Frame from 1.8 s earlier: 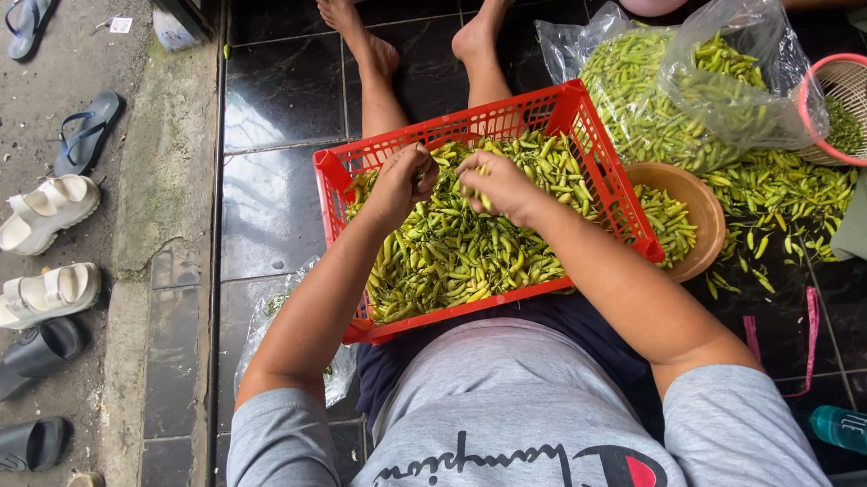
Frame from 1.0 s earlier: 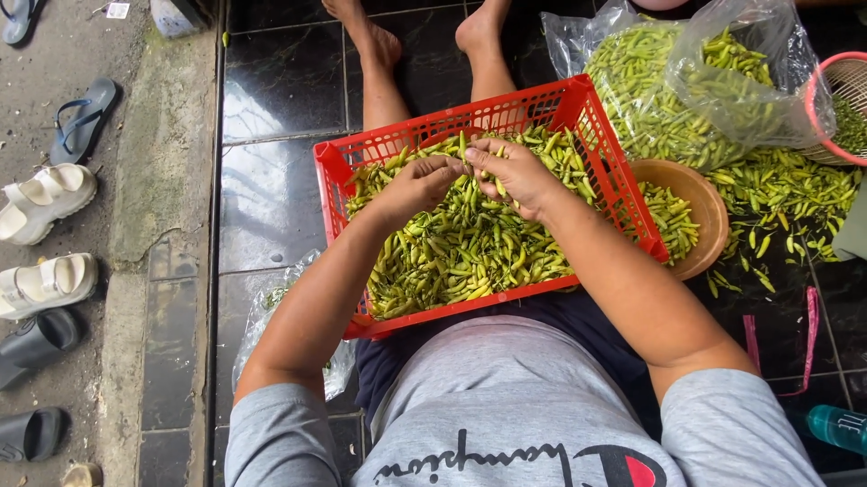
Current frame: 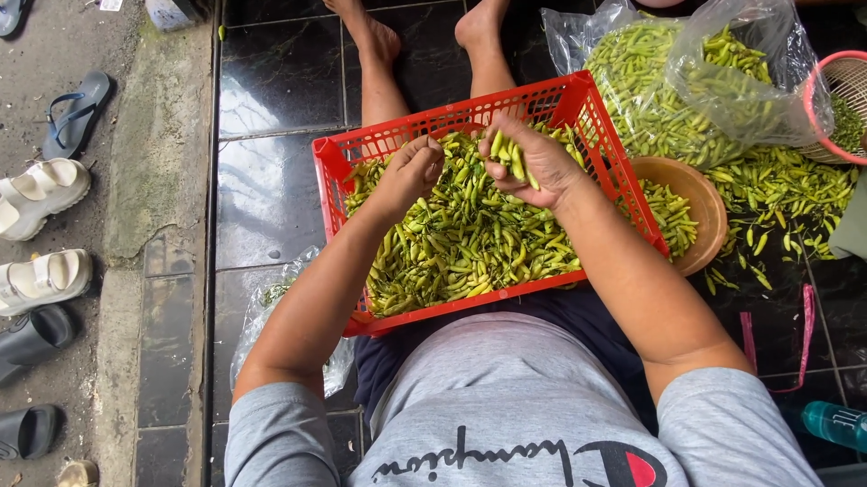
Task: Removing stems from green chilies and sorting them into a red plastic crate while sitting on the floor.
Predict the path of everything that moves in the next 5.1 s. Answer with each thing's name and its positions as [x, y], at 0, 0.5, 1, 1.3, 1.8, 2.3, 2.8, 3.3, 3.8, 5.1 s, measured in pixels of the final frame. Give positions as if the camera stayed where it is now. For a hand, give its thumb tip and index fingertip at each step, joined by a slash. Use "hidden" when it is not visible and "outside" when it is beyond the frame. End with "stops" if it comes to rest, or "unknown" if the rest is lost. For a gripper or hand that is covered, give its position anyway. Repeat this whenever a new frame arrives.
handful of green chilies: [511, 158] [503, 194] [482, 186] [483, 176] [503, 168] [504, 200] [503, 196] [493, 172] [488, 166] [674, 190]
left hand: [437, 150]/[438, 159] [433, 162]/[448, 161] [468, 187]/[463, 189] [463, 166]/[462, 174] [425, 146]/[430, 153] [452, 176]/[460, 176] [466, 190]/[464, 184] [474, 160]/[466, 165] [475, 170]/[460, 165] [430, 137]/[430, 156]
right hand: [497, 121]/[491, 137] [506, 206]/[502, 194] [478, 190]/[482, 179] [477, 176]/[477, 167] [492, 177]/[487, 176] [508, 202]/[505, 199] [501, 200]/[500, 193] [472, 162]/[470, 162] [475, 170]/[468, 166] [663, 199]/[675, 188]

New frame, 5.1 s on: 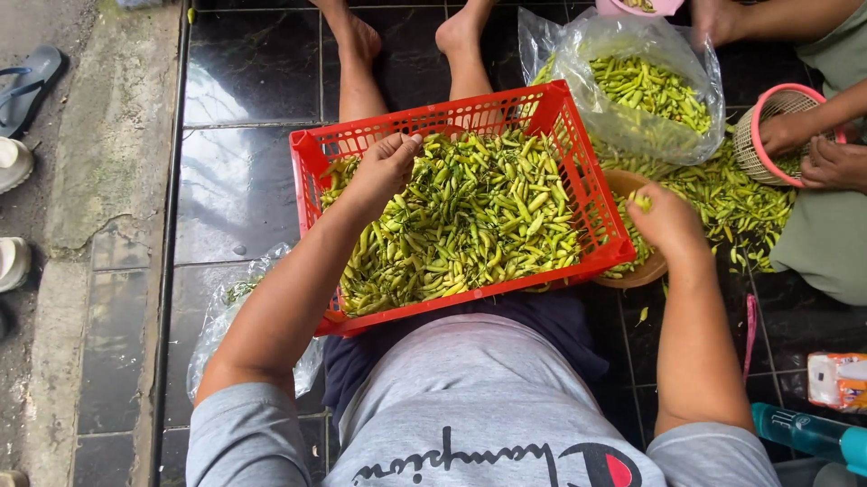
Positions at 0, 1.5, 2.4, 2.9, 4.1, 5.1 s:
handful of green chilies: hidden hidden [448, 135] [450, 145] [471, 152] [455, 157]
left hand: [417, 137]/[416, 156] [442, 162]/[434, 175] [430, 149]/[432, 157] [438, 163]/[440, 166] [442, 165]/[445, 158] [444, 169]/[444, 169]
right hand: [630, 209]/[640, 200] [456, 178]/[457, 169] [469, 145]/[475, 132] [460, 148]/[466, 145] [468, 142]/[463, 141] [454, 157]/[453, 148]

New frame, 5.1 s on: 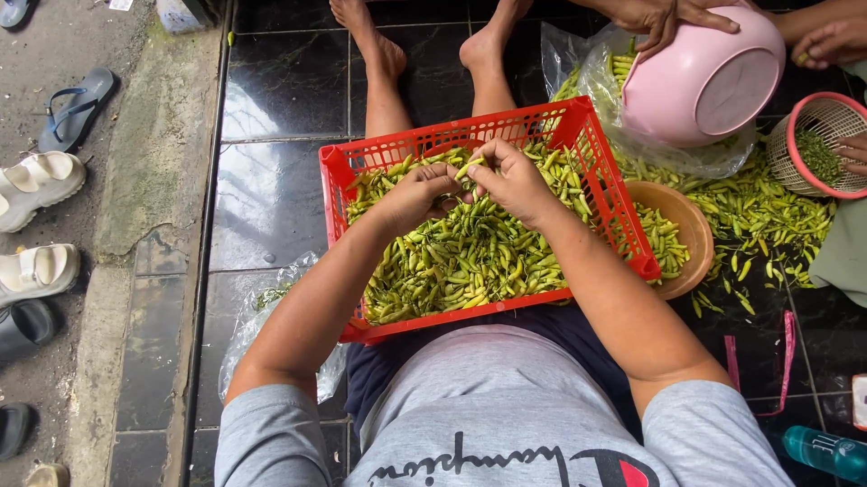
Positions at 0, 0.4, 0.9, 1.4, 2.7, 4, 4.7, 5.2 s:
handful of green chilies: [473, 169] [474, 167] [514, 165] [491, 193] [489, 172] [489, 175] [483, 198] [500, 168]
left hand: [461, 181]/[461, 181] [455, 167]/[454, 171] [454, 173]/[457, 175] [448, 159]/[441, 181] [461, 184]/[463, 187] [469, 181]/[469, 201] [443, 188]/[450, 200] [460, 184]/[462, 204]
right hand: [471, 169]/[470, 160] [478, 157]/[476, 154] [510, 137]/[507, 140] [487, 199]/[496, 193] [475, 177]/[475, 172] [482, 156]/[472, 167] [475, 213]/[485, 212] [481, 175]/[483, 175]

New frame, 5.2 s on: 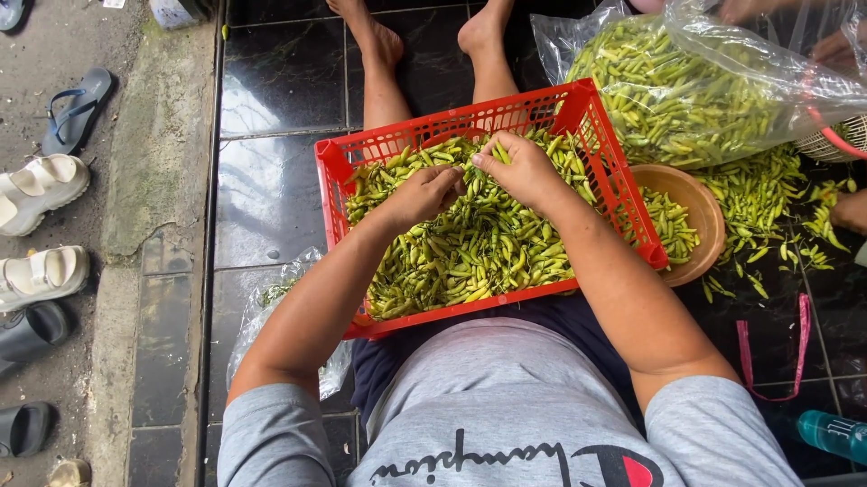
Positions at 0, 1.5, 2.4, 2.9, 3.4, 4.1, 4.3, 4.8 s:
handful of green chilies: [499, 154] [481, 167] [500, 160] [516, 161] [488, 177] stops
bunch of chili stems: hidden hidden hidden hidden hidden hidden [259, 274] [301, 347]
left hand: [458, 173]/[460, 193] [440, 166]/[452, 166] [461, 182]/[464, 168] [448, 156]/[457, 164] [470, 173]/[469, 160] [322, 119]/[335, 153] [257, 237]/[267, 270] [308, 347]/[305, 341]
right hand: [479, 163]/[481, 162] [483, 174]/[478, 165] [481, 173]/[477, 165] [497, 146]/[489, 141] [473, 179]/[468, 174] [470, 174]/[465, 173] [472, 165]/[471, 170] [474, 177]/[465, 170]

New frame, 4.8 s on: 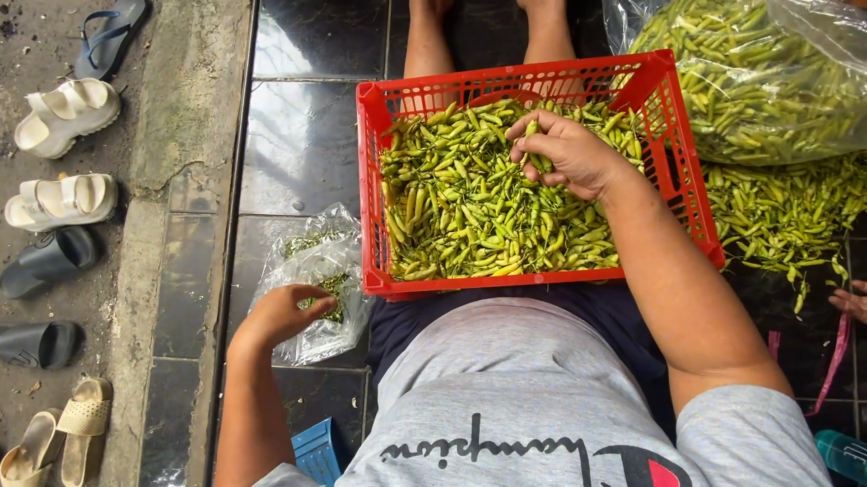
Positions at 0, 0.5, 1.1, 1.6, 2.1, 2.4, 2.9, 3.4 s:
handful of green chilies: [535, 149] [531, 141] [530, 141] [532, 136] [561, 112] [573, 107] [639, 97] [565, 144]
clump of green chilies with stems: hidden hidden [444, 133] [451, 132] [477, 128] [510, 138] [549, 165] [530, 193]
left hand: [329, 301]/[325, 295] [450, 142]/[431, 102] [468, 138]/[413, 130] [482, 126]/[427, 134] [501, 134]/[458, 125] [533, 168]/[515, 127] [533, 213]/[558, 175] [542, 235]/[545, 184]
right hand: [523, 144]/[514, 135] [518, 144]/[510, 135] [517, 141]/[508, 132] [520, 138]/[513, 128] [544, 108]/[538, 99] [556, 100]/[552, 92] [626, 70]/[617, 79] [548, 153]/[547, 149]

